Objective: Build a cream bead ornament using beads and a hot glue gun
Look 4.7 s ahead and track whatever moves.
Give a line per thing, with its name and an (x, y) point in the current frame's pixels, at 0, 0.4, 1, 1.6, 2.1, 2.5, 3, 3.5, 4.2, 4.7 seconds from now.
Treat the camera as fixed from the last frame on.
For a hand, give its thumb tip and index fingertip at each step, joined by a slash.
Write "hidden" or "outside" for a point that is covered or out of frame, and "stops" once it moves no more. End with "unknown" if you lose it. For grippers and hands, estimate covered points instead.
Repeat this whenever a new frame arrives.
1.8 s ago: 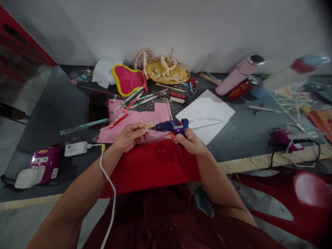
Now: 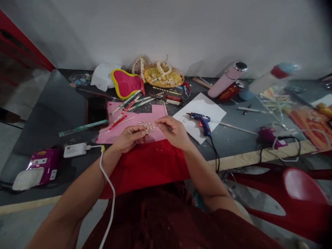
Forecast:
right hand: (161, 125)/(156, 123) (157, 132)/(150, 128) (156, 134)/(148, 130) (161, 127)/(155, 123) (156, 130)/(152, 130) (156, 129)/(152, 129) (154, 130)/(151, 130) (152, 131)/(151, 131) (153, 133)/(150, 132) (151, 136)/(149, 129)

